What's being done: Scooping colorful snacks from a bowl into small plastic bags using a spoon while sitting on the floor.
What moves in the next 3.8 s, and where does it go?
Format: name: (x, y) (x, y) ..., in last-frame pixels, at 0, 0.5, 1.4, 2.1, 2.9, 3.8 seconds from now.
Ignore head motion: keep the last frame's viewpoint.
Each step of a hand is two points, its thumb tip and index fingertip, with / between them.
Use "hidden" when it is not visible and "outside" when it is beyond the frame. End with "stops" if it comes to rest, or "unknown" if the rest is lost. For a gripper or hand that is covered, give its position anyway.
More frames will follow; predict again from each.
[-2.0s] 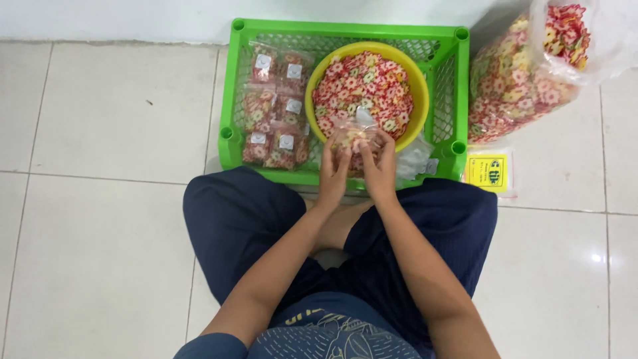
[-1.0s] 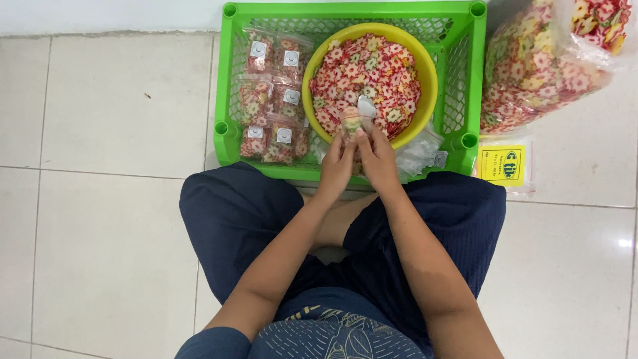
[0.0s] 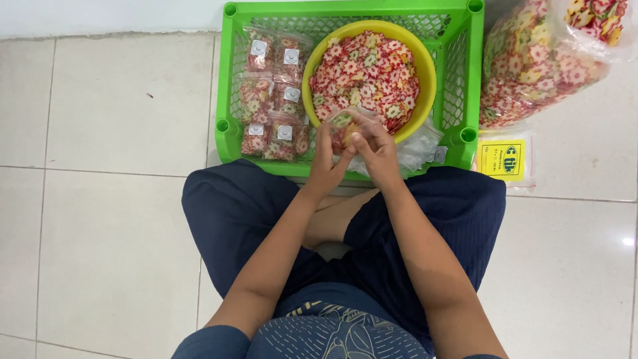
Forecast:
small clear plastic snack bag: (348, 131) (355, 134) (338, 160) (333, 160) (337, 165) (335, 156)
metal spoon: (367, 109) (367, 109) (367, 109) (367, 109) (367, 109) (380, 116)
left hand: (352, 149)/(330, 118) (358, 154)/(344, 124) (331, 148)/(344, 155) (355, 179)/(343, 142) (339, 149)/(345, 139) (355, 165)/(341, 140)
right hand: (354, 127)/(348, 118) (378, 122)/(363, 116) (340, 143)/(340, 128) (335, 150)/(334, 143) (351, 141)/(343, 152) (389, 136)/(392, 128)

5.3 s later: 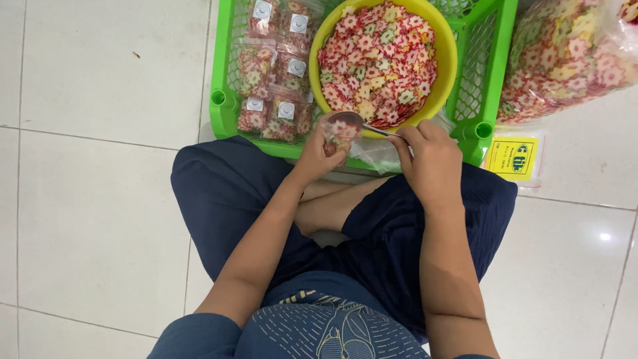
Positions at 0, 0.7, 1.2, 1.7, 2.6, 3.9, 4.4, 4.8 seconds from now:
metal spoon: (367, 127) (403, 99) (388, 110) (389, 107) (362, 125) (415, 89) (396, 93) (393, 103)
left hand: (346, 151)/(341, 114) (348, 151)/(340, 113) (347, 156)/(341, 123) (353, 151)/(344, 126) (347, 144)/(335, 116) (353, 149)/(351, 121) (349, 154)/(349, 125) (351, 160)/(352, 129)
right hand: (391, 138)/(400, 139) (415, 123)/(414, 114) (395, 128)/(413, 121) (404, 124)/(404, 119) (403, 138)/(393, 133) (448, 108)/(442, 109) (427, 106)/(423, 100) (424, 107)/(417, 107)

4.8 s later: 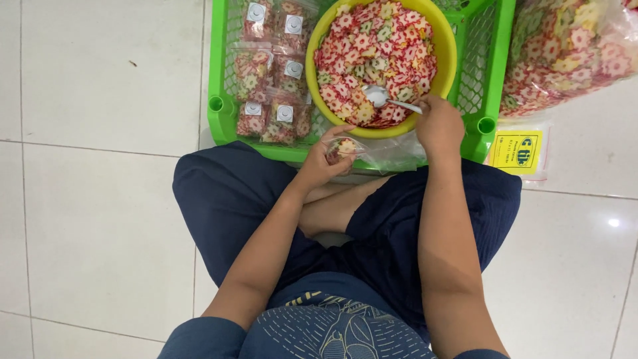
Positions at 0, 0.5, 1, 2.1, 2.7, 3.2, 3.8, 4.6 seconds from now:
small clear plastic snack bag: (343, 151) (344, 151) (344, 151) (346, 152) (345, 151) (343, 148) (344, 148) (324, 151)
metal spoon: (393, 102) (389, 107) (410, 101) (391, 99) (394, 111) (399, 110) (370, 128) (383, 108)
left hand: (353, 162)/(352, 131) (357, 163)/(357, 132) (355, 163)/(354, 132) (357, 161)/(357, 131) (354, 162)/(354, 132) (356, 158)/(354, 129) (354, 158)/(348, 131) (347, 167)/(315, 112)
right hand: (424, 105)/(418, 104) (408, 106)/(399, 106) (442, 105)/(436, 106) (424, 105)/(421, 105) (426, 110)/(422, 112) (441, 116)/(430, 116) (409, 131)/(404, 132) (372, 133)/(380, 116)

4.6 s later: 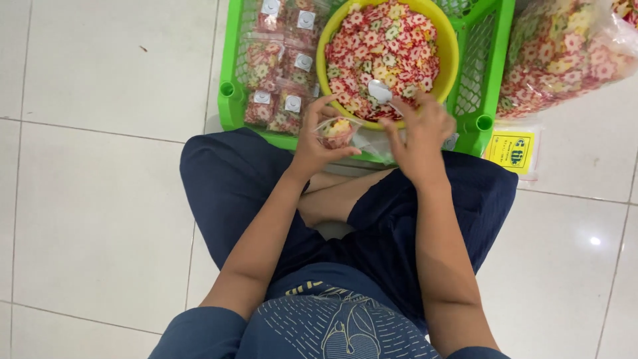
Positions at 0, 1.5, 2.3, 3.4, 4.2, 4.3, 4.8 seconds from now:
small clear plastic snack bag: (337, 134) (327, 159) (333, 161) (321, 194) (323, 225) (321, 232) (320, 239)
small white paper label: hidden hidden hidden (350, 164) (330, 203) (329, 219) (327, 228)
left hand: (358, 150)/(331, 95) (314, 147)/(319, 147) (324, 145)/(328, 145) (316, 173)/(334, 163) (310, 218)/(335, 181) (308, 224)/(333, 184) (312, 216)/(335, 177)
right hand: (383, 118)/(391, 104) (472, 122)/(474, 115) (468, 120)/(461, 122) (359, 158)/(346, 141) (341, 202)/(330, 196) (336, 211)/(326, 208) (317, 236)/(317, 204)

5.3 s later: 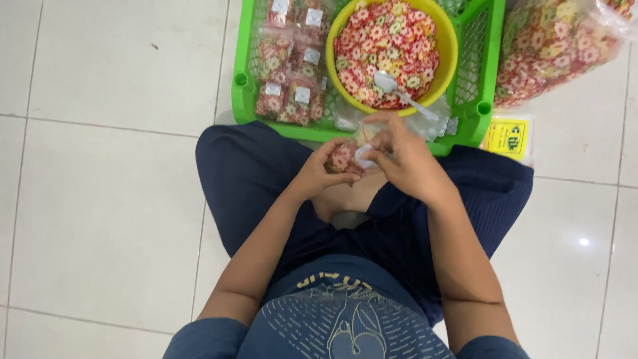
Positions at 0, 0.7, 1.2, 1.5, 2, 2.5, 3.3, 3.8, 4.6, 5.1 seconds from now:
small clear plastic snack bag: (349, 156) (348, 143) (347, 130) (356, 137) (366, 133) (367, 135) stops
small white paper label: (365, 156) (355, 152) (343, 139) (364, 146) hidden hidden hidden hidden hidden hidden
left hand: (364, 185)/(355, 143) (356, 170)/(351, 129) (352, 155)/(343, 124) (361, 151)/(351, 130) (368, 128)/(369, 126) (367, 130)/(364, 125) (360, 127)/(364, 130) (356, 124)/(363, 128) (363, 128)/(354, 133) (364, 123)/(360, 128)
right hand: (365, 156)/(366, 119) (356, 140)/(343, 111) (363, 119)/(377, 92) (370, 122)/(368, 121) (380, 120)/(381, 117) (374, 123)/(374, 122) (373, 129)/(374, 129) stops

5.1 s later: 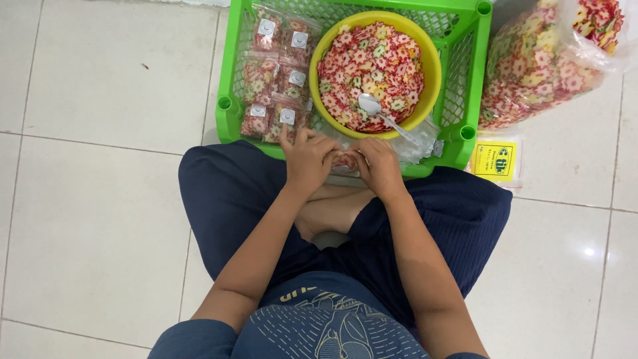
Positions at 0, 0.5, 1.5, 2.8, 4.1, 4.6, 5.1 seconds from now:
small clear plastic snack bag: (345, 161) (344, 155) (332, 152) (309, 163) (269, 52) (257, 23) (252, 15)
small white paper label: hidden hidden hidden hidden (267, 55) (256, 19) (250, 11)
left hand: (340, 147)/(337, 151) (338, 153)/(342, 138) (325, 144)/(324, 145) (311, 151)/(312, 159) (257, 106)/(262, 106) (258, 103)/(264, 101) (309, 134)/(309, 123)
right hand: (349, 151)/(350, 151) (355, 146)/(355, 146) (344, 152)/(347, 148) (330, 165)/(328, 161) (273, 65)/(291, 63) (270, 48)/(277, 24) (356, 100)/(344, 87)

